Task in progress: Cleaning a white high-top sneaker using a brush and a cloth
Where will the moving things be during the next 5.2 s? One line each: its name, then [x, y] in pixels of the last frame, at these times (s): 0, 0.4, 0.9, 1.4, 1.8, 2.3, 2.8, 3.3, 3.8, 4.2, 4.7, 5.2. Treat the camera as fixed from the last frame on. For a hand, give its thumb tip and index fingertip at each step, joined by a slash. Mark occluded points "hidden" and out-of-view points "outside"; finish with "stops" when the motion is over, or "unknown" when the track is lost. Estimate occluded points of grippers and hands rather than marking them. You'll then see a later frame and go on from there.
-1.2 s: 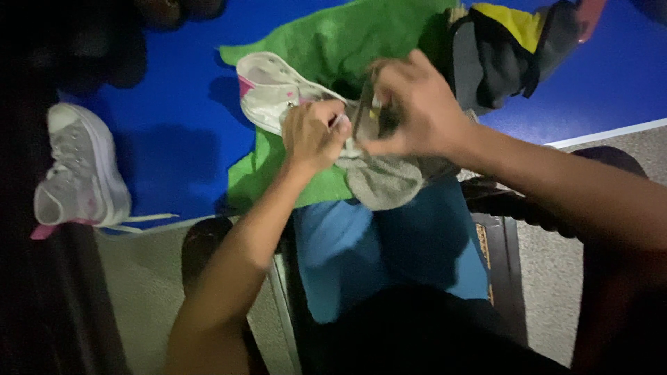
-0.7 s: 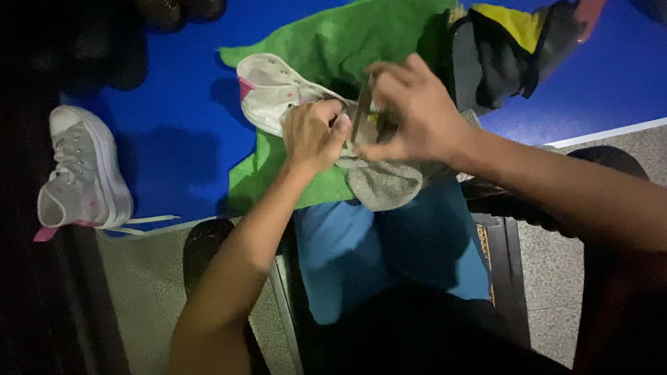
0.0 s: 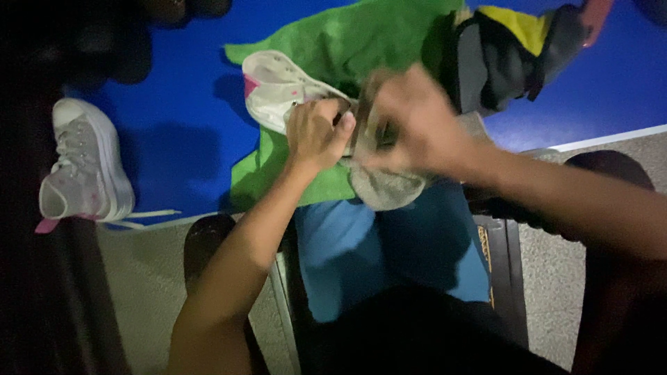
wooden brush with yellow bristles: [366, 120] [364, 131] [363, 132] [379, 116] [391, 110] [386, 136] [385, 149] [372, 144] [378, 138] [405, 59] [418, 31] [424, 51]
left hand: [357, 118]/[343, 126] [356, 117]/[343, 125] [355, 114]/[337, 127] [358, 116]/[341, 133] [357, 122]/[336, 133] [359, 120]/[341, 133] [358, 121]/[339, 134] [359, 110]/[340, 124] [356, 114]/[337, 125] [365, 118]/[342, 122] [404, 164]/[346, 112] [396, 160]/[343, 109]
right hand: [357, 163]/[378, 121] [352, 172]/[377, 130] [352, 178]/[367, 128] [378, 156]/[397, 115] [395, 151]/[406, 104] [405, 177]/[412, 136] [395, 190]/[399, 153] [366, 185]/[379, 146] [373, 178]/[389, 140] [390, 99]/[431, 59] [401, 66]/[442, 35] [406, 53]/[437, 47]

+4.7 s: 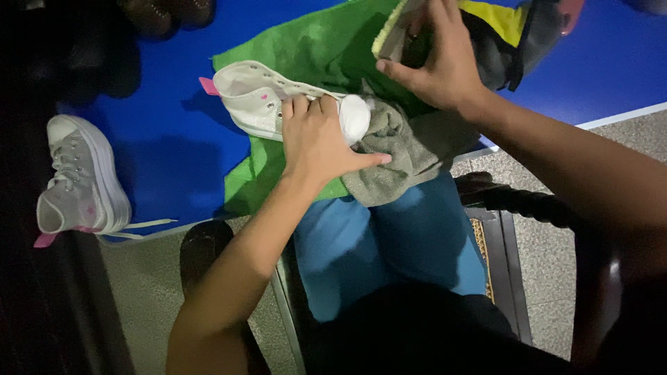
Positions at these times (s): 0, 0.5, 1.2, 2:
white high-top sneaker without laces: [289, 103] [287, 104] [284, 107] [274, 107]
wooden brush with yellow bristles: [394, 30] [402, 49] [406, 45] [406, 45]
grey cloth: [406, 149] [406, 149] [402, 150] [397, 139]
left hand: [389, 161]/[329, 113] [382, 157]/[326, 110] [378, 148]/[327, 122] [283, 86]/[322, 122]
right hand: [379, 65]/[417, 32] [383, 52]/[413, 44] [384, 103]/[378, 101] [385, 93]/[376, 86]

